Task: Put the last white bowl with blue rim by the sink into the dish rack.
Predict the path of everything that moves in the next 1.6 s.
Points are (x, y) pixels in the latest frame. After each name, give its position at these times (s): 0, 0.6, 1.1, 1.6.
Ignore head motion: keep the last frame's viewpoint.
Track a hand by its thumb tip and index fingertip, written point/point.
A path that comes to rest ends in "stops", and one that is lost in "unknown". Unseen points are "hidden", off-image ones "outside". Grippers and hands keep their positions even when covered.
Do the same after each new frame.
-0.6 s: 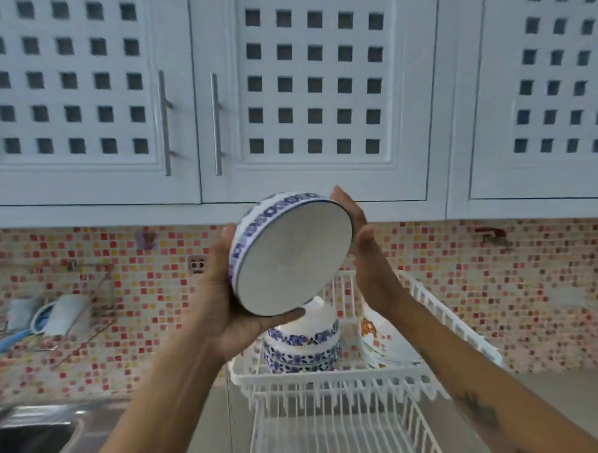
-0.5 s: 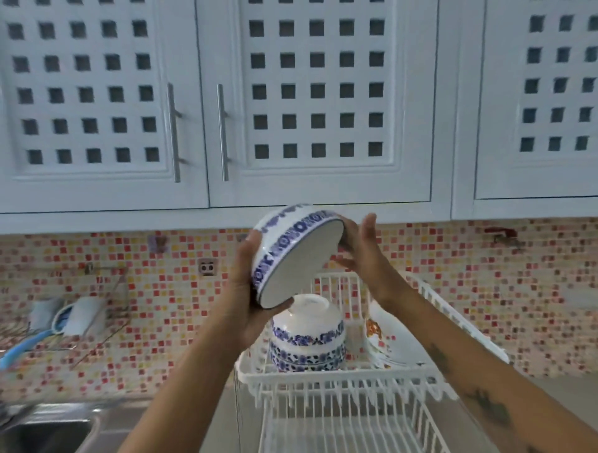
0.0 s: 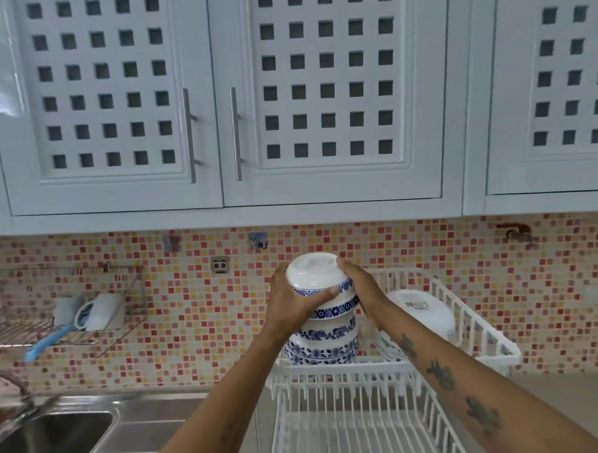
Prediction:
white bowl with blue patterned rim: (320, 284) (321, 306) (322, 311) (321, 313)
left hand: (339, 292)/(303, 263) (340, 312)/(280, 274) (339, 324)/(311, 298) (317, 293)/(296, 297)
right hand: (334, 258)/(324, 266) (332, 287)/(324, 291) (330, 293)/(330, 287) (326, 294)/(329, 297)

